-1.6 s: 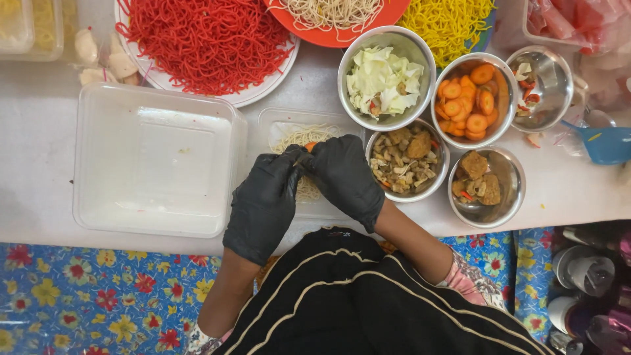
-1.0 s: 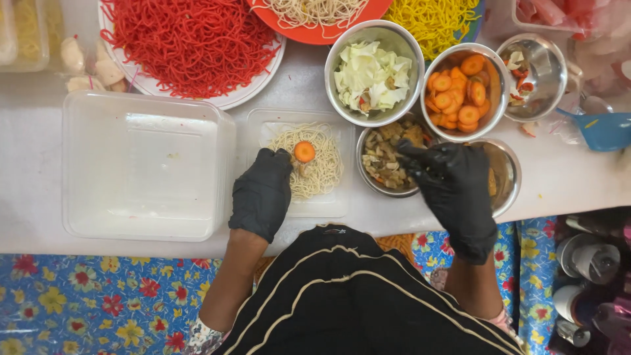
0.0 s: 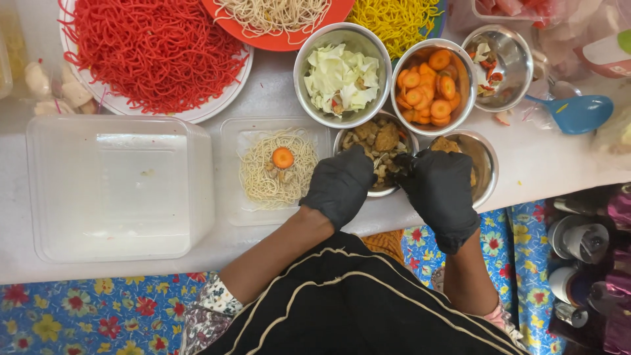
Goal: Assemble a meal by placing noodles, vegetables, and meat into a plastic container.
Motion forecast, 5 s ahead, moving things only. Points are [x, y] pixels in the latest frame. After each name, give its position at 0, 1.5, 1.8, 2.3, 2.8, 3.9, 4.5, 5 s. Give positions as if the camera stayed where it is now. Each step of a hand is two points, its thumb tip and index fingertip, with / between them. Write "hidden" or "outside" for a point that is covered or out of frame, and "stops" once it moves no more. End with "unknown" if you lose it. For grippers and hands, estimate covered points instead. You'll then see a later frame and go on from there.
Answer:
small pale meat sliver: hidden hidden [326, 172] [276, 172] [272, 172] hidden hidden hidden
left hand: [366, 165]/[361, 164] [379, 169]/[374, 172] [324, 178]/[321, 174] [272, 179]/[265, 171] [274, 190]/[262, 168] [272, 187]/[263, 172] [278, 181]/[276, 178] [274, 177]/[270, 172]
right hand: [399, 171]/[419, 170] [395, 170]/[410, 175] [368, 173]/[372, 163] [296, 174]/[294, 159] [286, 169]/[302, 162] [276, 175]/[295, 166] [379, 160]/[382, 155] [364, 173]/[378, 164]

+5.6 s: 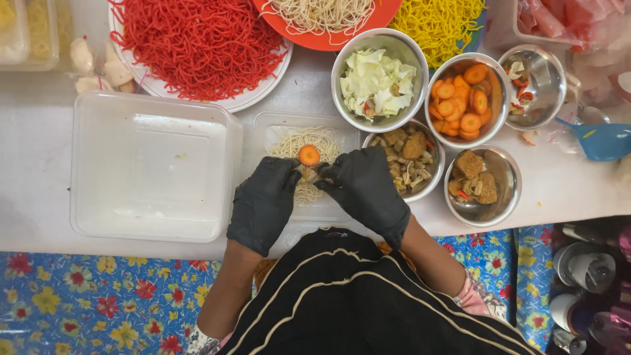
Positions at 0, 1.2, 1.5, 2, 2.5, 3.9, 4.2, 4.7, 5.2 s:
right hand: [322, 181]/[336, 175] [409, 150]/[413, 135] [407, 144]/[415, 125] [404, 151]/[410, 139] [407, 154]/[411, 139] [321, 179]/[331, 164] [328, 175]/[339, 160] [326, 177]/[338, 159] [323, 178]/[337, 168]

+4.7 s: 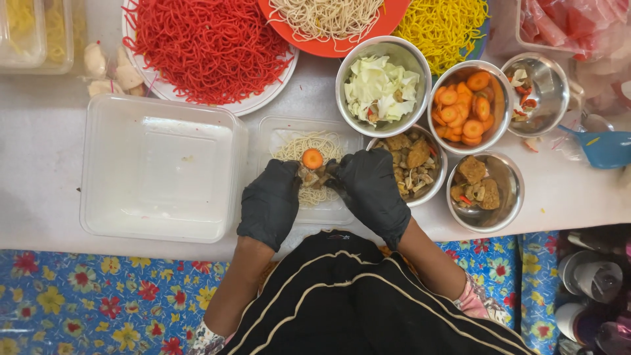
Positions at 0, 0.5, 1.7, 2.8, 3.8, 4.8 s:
narrow pale cabbage piece: hidden hidden hidden [322, 149] [313, 150] [301, 159]
left hand: [301, 191]/[297, 166] [308, 181]/[301, 159] [306, 171]/[302, 160] [326, 161]/[314, 148] [319, 159]/[313, 136] [301, 167]/[299, 156]
right hand: [329, 180]/[341, 162] [326, 181]/[339, 171] [365, 96]/[371, 84] [335, 161]/[334, 158] [365, 162]/[373, 154] [327, 163]/[329, 142]

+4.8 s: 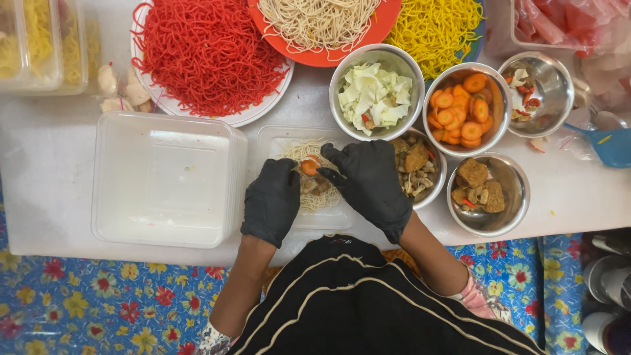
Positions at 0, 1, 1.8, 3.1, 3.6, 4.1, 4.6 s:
narrow pale cabbage piece: [297, 168] [311, 169] [290, 174] [303, 170] stops
left hand: [297, 175]/[294, 164] [307, 173]/[308, 162] [285, 186]/[286, 181] [292, 194]/[291, 171] [307, 189]/[308, 175] [303, 183]/[301, 173] [310, 178]/[306, 164]
right hand: [318, 171]/[320, 150] [327, 161]/[326, 156] [310, 161]/[301, 155] [336, 159]/[339, 151] [441, 111]/[436, 106] [396, 79]/[395, 70] [394, 82]/[402, 80]

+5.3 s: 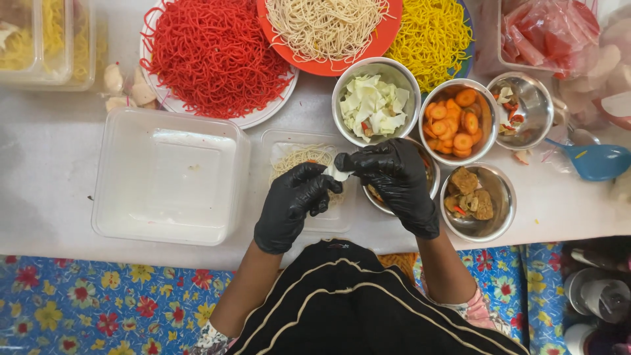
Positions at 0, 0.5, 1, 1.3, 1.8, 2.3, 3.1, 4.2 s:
broad pale cabbage piece: [337, 173] [328, 177] [325, 177] [324, 177] [320, 177] [315, 178] [321, 178] [321, 178]
left hand: [329, 175]/[330, 172] [321, 174]/[321, 171] [324, 185]/[321, 174] [323, 182]/[318, 169] [296, 180]/[298, 170] [290, 187]/[300, 173] [308, 193]/[302, 183] [305, 187]/[299, 177]
right hand: [342, 165]/[350, 158] [335, 168]/[342, 157] [354, 184]/[351, 171] [364, 183]/[359, 168] [340, 177]/[335, 160] [328, 177]/[324, 159] [417, 133]/[420, 122] [374, 95]/[377, 81]

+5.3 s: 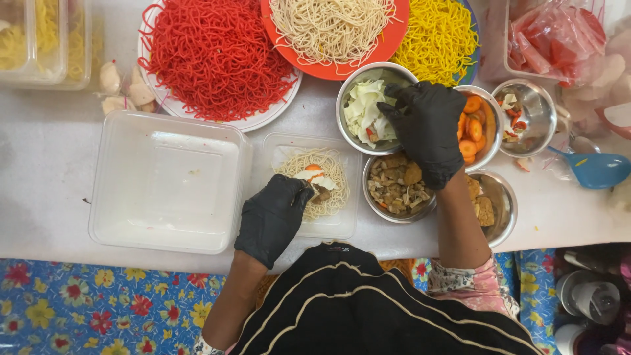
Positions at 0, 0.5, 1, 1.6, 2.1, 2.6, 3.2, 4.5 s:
left hand: [310, 198]/[305, 185] [310, 199]/[305, 184] [308, 190]/[304, 174] [303, 181]/[305, 165] [304, 188]/[304, 173] [300, 188]/[302, 172] [313, 189]/[310, 177] [311, 185]/[310, 172]
right hand: [383, 102]/[391, 94] [381, 102]/[392, 96] [404, 91]/[409, 100] [403, 107]/[409, 109] [415, 113]/[424, 113] [433, 158]/[445, 162] [360, 208]/[368, 204] [514, 129]/[531, 122]

